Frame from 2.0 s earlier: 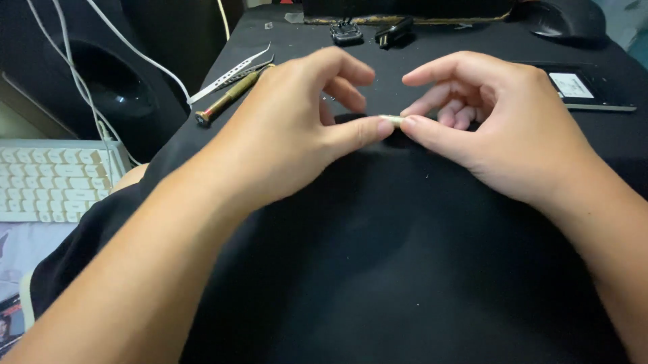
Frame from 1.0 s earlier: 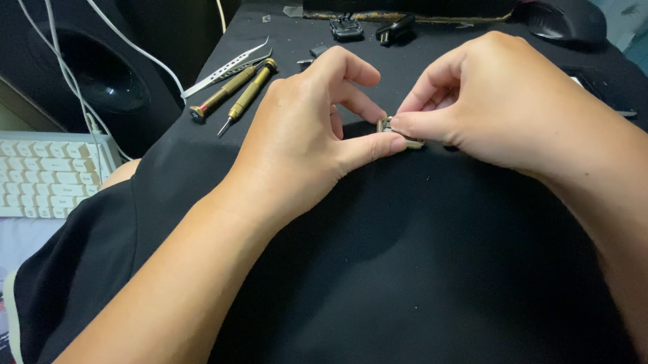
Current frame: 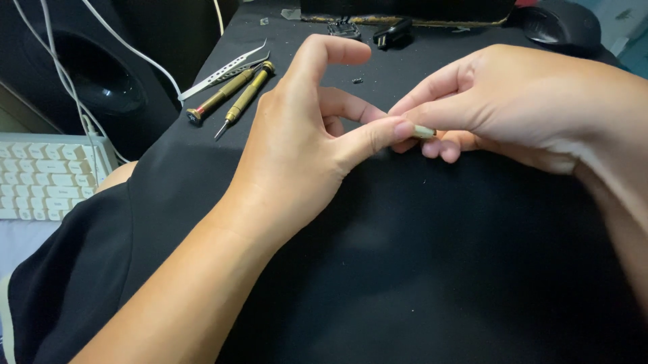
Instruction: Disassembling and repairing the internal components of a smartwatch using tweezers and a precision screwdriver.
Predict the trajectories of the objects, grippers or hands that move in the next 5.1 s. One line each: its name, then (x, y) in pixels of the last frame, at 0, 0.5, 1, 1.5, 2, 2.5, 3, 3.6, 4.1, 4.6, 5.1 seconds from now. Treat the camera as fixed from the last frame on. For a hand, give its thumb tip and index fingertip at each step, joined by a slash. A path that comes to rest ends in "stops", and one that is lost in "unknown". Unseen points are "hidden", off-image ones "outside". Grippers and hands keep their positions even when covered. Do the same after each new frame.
curved metal tweezers: (223, 72) (223, 72) (223, 72) (234, 66) (240, 9) (339, 98) (376, 106) (377, 108) (379, 107) (378, 106) (353, 52)
left hand: (411, 127)/(369, 64) (414, 125)/(368, 69) (414, 127)/(370, 75) (218, 62)/(223, 67) (233, 20)/(221, 56) (360, 100)/(334, 115) (381, 96)/(333, 124) (381, 96)/(341, 120) (377, 92)/(334, 119) (385, 91)/(329, 119) (341, 46)/(329, 69)
right hand: (392, 126)/(386, 139) (392, 125)/(382, 140) (396, 128)/(378, 131) (396, 126)/(390, 133) (398, 125)/(393, 130) (396, 127)/(390, 135) (398, 129)/(394, 138) (400, 130)/(398, 136) (401, 128)/(402, 135) (400, 129)/(400, 137) (404, 119)/(407, 130)

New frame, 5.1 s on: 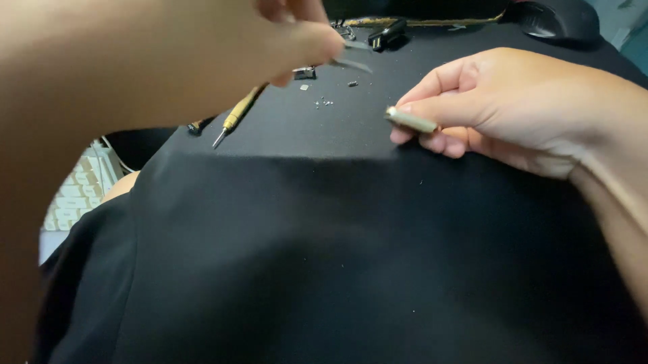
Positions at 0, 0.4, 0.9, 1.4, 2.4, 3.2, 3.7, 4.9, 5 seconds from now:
gold smartwatch case: (411, 120) (418, 106) (418, 107) (417, 106) (414, 109) (411, 111) stops
curved metal tweezers: (339, 55) (187, 75) (229, 70) stops
brass screwdriver with red band: (198, 126) (198, 126) (198, 126) (198, 126) hidden (196, 46) (224, 27) (258, 41) (260, 44)
gold screwdriver with black neck: (240, 109) (240, 109) (240, 109) (253, 85) (253, 78) (250, 99) stops
left hand: (327, 49)/(317, 72) (203, 80)/(204, 77) (200, 69)/(219, 52) (250, 96)/(236, 99) (248, 91)/(257, 51) outside/(161, 18) (252, 42)/(230, 26) (274, 43)/(262, 32) (274, 46)/(266, 31)
right hand: (395, 118)/(399, 128) (410, 103)/(404, 115) (406, 101)/(406, 111) (404, 101)/(409, 110) (399, 104)/(406, 109) (398, 105)/(404, 110) (395, 106)/(402, 110) stops

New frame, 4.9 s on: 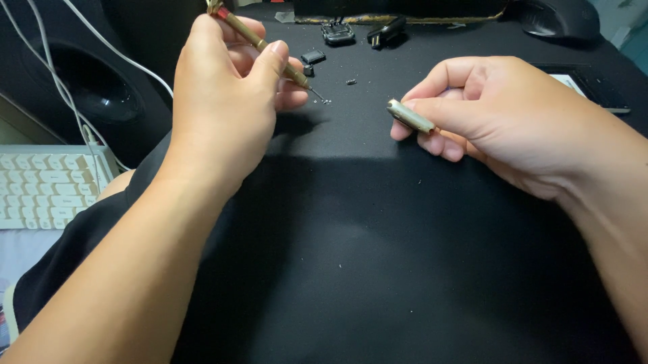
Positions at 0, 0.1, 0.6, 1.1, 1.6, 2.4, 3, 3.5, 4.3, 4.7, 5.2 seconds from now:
brass screwdriver with red band: (261, 45) (263, 48) (276, 67) (278, 67) (277, 67) (354, 40) (360, 50) (368, 52) (374, 55) stops
left hand: (276, 45)/(264, 34) (276, 49)/(267, 33) (284, 68)/(275, 48) (290, 66)/(276, 47) (289, 66)/(275, 48) (373, 51)/(341, 25) (372, 68)/(355, 28) (373, 70)/(365, 33) (376, 74)/(375, 39) (376, 72)/(370, 42) (378, 77)/(374, 44)

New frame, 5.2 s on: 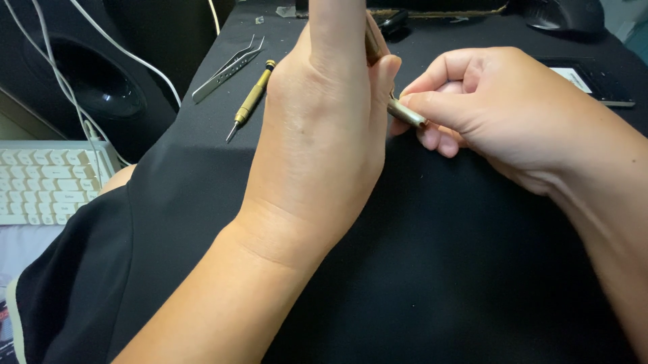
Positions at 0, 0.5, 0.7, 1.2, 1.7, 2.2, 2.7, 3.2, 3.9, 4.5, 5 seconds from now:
gold smartwatch case: (407, 113) (406, 119) (404, 122) (405, 126) (405, 126) (402, 123) (405, 126) (402, 124) (403, 124) (399, 123) (397, 118)
brass screwdriver with red band: (373, 45) (360, 73) (358, 88) hidden hidden hidden hidden hidden hidden (370, 106) (336, 97)
left hand: (376, 69)/(373, 34) (366, 82)/(384, 52) (372, 72)/(378, 84) (367, 105)/(401, 72) (367, 109)/(406, 68) (358, 118)/(404, 70) (360, 115)/(400, 68) (364, 109)/(386, 62) (368, 109)/(388, 75) (366, 117)/(392, 77) (342, 117)/(371, 55)

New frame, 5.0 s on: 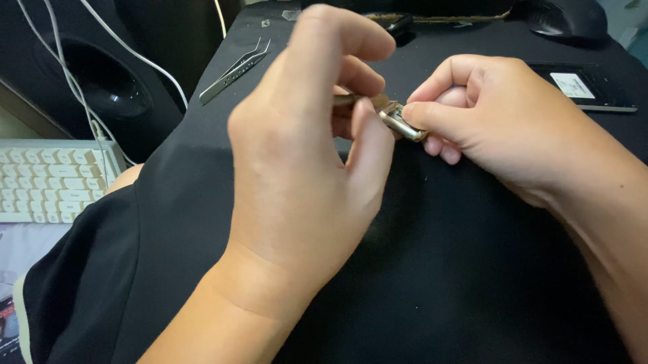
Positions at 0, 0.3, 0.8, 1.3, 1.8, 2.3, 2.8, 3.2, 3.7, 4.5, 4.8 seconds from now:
brass screwdriver with red band: (346, 100) (307, 85) (302, 88) (250, 73) (269, 66) (318, 79) (321, 81) (321, 82) (320, 84) stops
left hand: (351, 119)/(382, 60) (318, 88)/(320, 32) (316, 86)/(311, 37) (260, 62)/(259, 28) (277, 63)/(280, 27) (325, 69)/(320, 26) (331, 69)/(326, 28) (332, 68)/(326, 29) (332, 69)/(324, 31) (331, 72)/(315, 33) (331, 71)/(313, 32)
right hand: (404, 116)/(410, 115) (409, 120)/(411, 112) (401, 118)/(399, 111) (412, 113)/(403, 112) (422, 102)/(411, 101) (390, 113)/(390, 98) (392, 111)/(395, 113) (392, 114)/(394, 113) (391, 120)/(395, 114) stops

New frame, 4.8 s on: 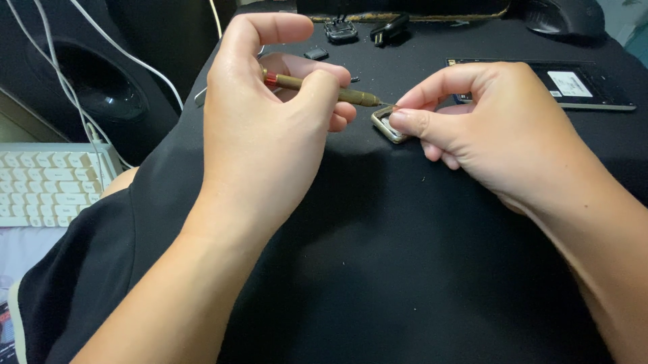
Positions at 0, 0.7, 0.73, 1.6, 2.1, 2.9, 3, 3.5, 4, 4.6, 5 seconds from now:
gold smartwatch case: (392, 123) (391, 125) (391, 125) (393, 124) (393, 123) (395, 113) (396, 113) (402, 114) stops
brass screwdriver with red band: (314, 88) (312, 88) (312, 88) (317, 88) (308, 83) (320, 90) (324, 87) (341, 84) (333, 90) (336, 89) (343, 87)
left hand: (329, 74)/(310, 34) (331, 75)/(310, 36) (330, 75)/(309, 36) (333, 72)/(315, 33) (328, 65)/(307, 25) (343, 82)/(328, 39) (346, 83)/(339, 37) (363, 92)/(362, 36) (354, 91)/(352, 40) (358, 95)/(355, 39) (365, 92)/(365, 39)
right hand: (391, 122)/(393, 117) (389, 121)/(395, 119) (389, 122)/(395, 119) (389, 123)/(396, 121) (384, 126)/(394, 99) (390, 129)/(413, 85) stops

